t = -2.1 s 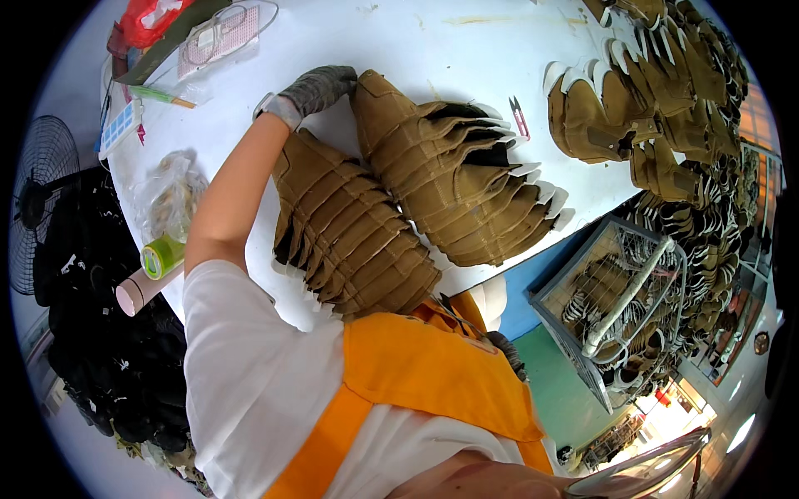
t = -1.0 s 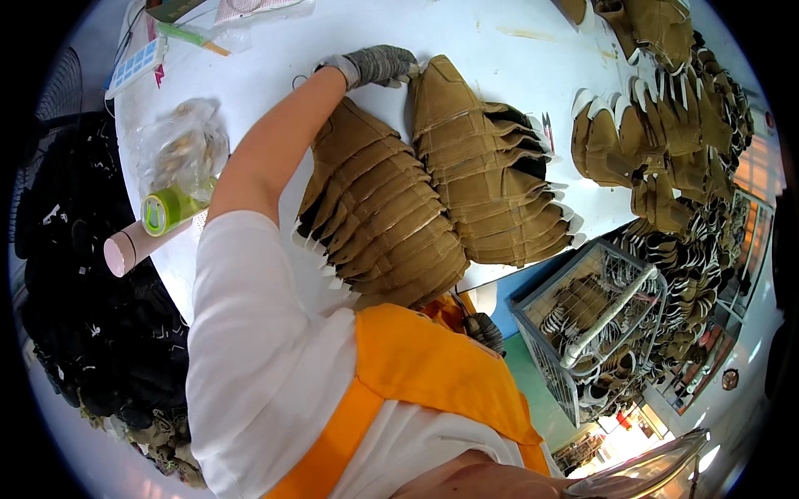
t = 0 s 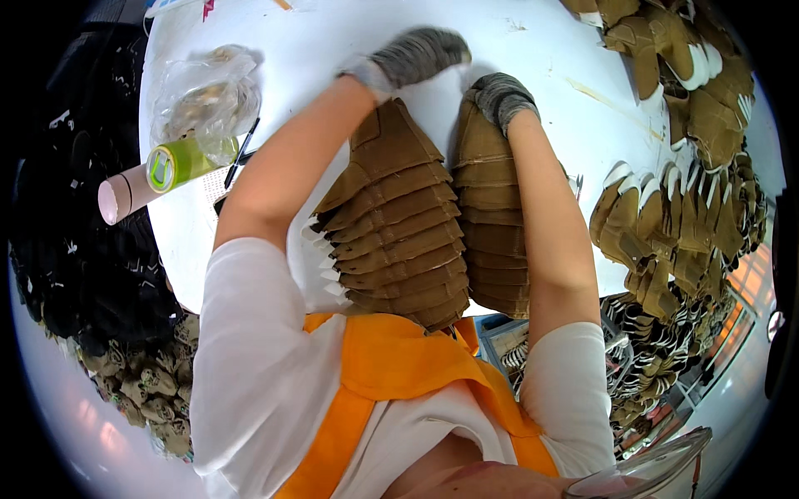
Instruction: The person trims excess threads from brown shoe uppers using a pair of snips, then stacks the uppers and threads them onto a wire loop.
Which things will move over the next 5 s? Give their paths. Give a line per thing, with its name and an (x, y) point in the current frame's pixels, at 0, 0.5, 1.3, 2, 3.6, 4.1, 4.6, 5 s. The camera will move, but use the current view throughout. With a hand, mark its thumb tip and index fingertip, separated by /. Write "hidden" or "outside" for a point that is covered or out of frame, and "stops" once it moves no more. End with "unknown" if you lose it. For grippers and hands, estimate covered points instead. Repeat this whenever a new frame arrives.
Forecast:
long gray wire loop: (361, 78) (368, 83) (362, 80) (383, 82) (382, 82) (371, 79) (366, 85) (390, 73)
left hand: (465, 64)/(467, 62) (367, 71)/(367, 81) (356, 110)/(378, 97) (386, 120)/(396, 113) (355, 109)/(365, 105) (360, 86)/(368, 88) (360, 123)/(373, 117) (388, 112)/(396, 105)

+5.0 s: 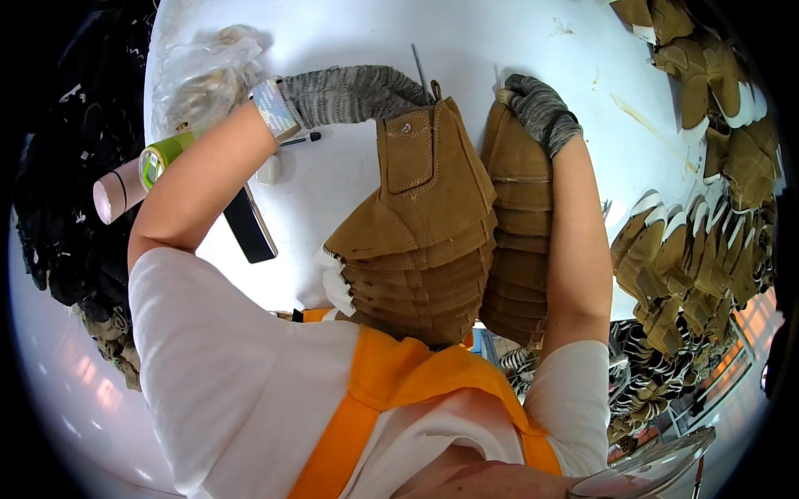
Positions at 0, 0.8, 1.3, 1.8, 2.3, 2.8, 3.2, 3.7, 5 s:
stack of brown shoe uppers: (418, 227) (415, 217) (413, 215) (413, 222) (410, 220) (409, 214) (410, 207) stops
long gray wire loop: (419, 70) (402, 43) (416, 42) (398, 49) (386, 52) (398, 52) (402, 47) (406, 36) (422, 8)
left hand: (412, 118)/(423, 107) (408, 65)/(422, 72) (408, 80)/(429, 79) (408, 112)/(426, 101) (393, 95)/(403, 100) (379, 6)/(385, 21) outside/(392, 9) outside (442, 40)/(435, 52)

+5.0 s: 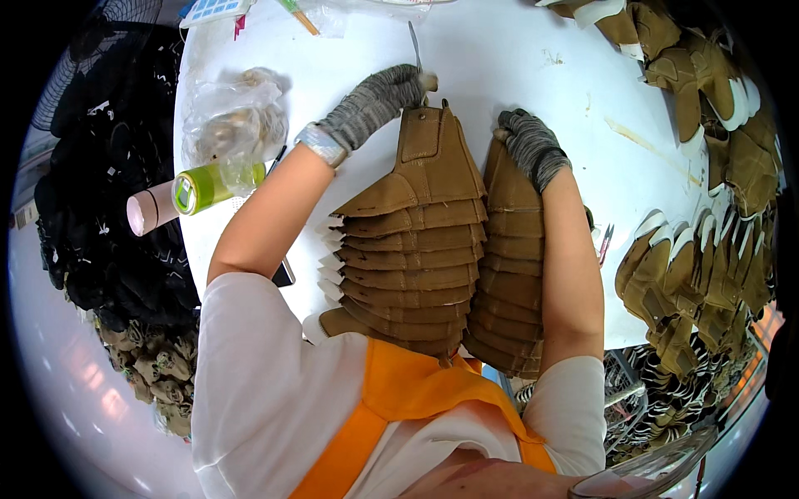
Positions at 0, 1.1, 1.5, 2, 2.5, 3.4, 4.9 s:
stack of brown shoe uppers: (412, 235) (410, 240) stops
long gray wire loop: (416, 52) (413, 70) (409, 70) (406, 75) (407, 81) (419, 78) (440, 66)
left hand: (434, 81)/(430, 93) (410, 117)/(417, 115) (404, 130)/(405, 125) (400, 154)/(409, 147) (378, 149)/(382, 144) (401, 137)/(404, 136) (434, 119)/(439, 92)

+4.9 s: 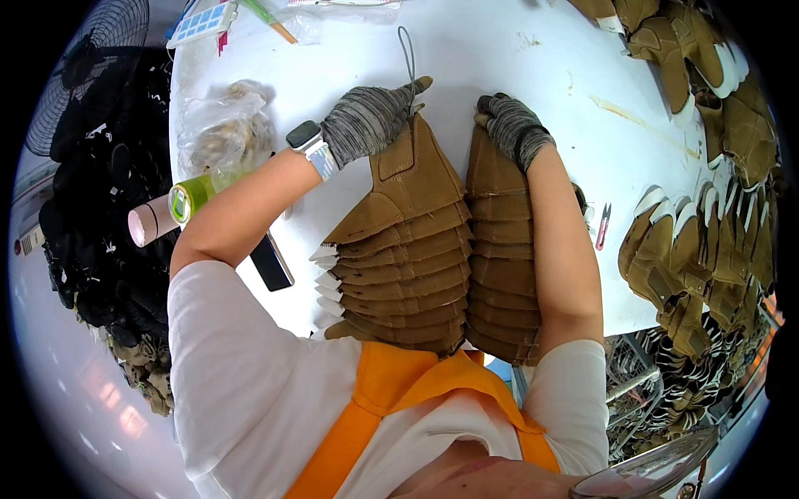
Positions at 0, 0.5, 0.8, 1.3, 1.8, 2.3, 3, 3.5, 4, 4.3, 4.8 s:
stack of brown shoe uppers: (402, 240) (402, 240) (401, 236) (398, 234) (402, 230) (402, 232) (404, 232) (404, 231) (397, 222) (390, 226) (402, 230)
long gray wire loop: (408, 60) (387, 52) (375, 57) (371, 60) (407, 52) (407, 52) (407, 52) (407, 52) (425, 336) (431, 358) (425, 335)
left hand: (411, 113)/(414, 87) (396, 106)/(394, 80) (387, 83)/(397, 76) (366, 121)/(381, 109) (418, 116)/(432, 104) (443, 107)/(443, 106) (458, 114)/(460, 119) (459, 119)/(467, 123) (435, 99)/(443, 101) (444, 95)/(449, 99) (451, 109)/(458, 114)
right hand: (481, 114)/(481, 110) (481, 116)/(481, 113) (480, 116)/(480, 111) (480, 115)/(482, 111) (480, 113)/(477, 111) (472, 114)/(472, 110) (479, 111)/(472, 108) (518, 100)/(528, 91) (418, 358)/(420, 350) (442, 403)/(440, 398) (458, 425)/(449, 423)

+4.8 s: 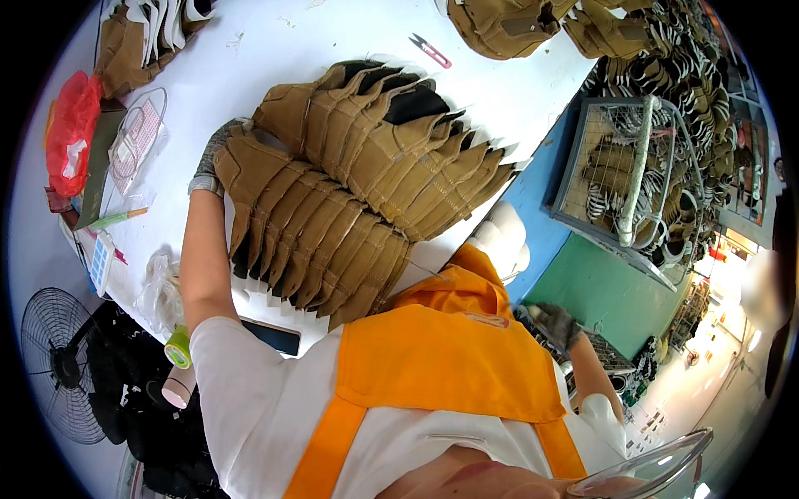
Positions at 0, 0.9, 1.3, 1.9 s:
stack of brown shoe uppers: (312, 225) (304, 232) (304, 231) (318, 243)
stack of brown shoe uppers: (385, 147) (385, 147) (385, 147) (397, 161)
long gray wire loop: (431, 269) (406, 19) (336, 6) (336, 6)
left hand: (245, 131)/(253, 127) (245, 140)/(247, 132) (254, 133)/(260, 128) (271, 148)/(276, 143)
right hand: (534, 306)/(529, 311) (501, 87)/(496, 94) (327, 32)/(321, 31) (280, 137)/(293, 125)

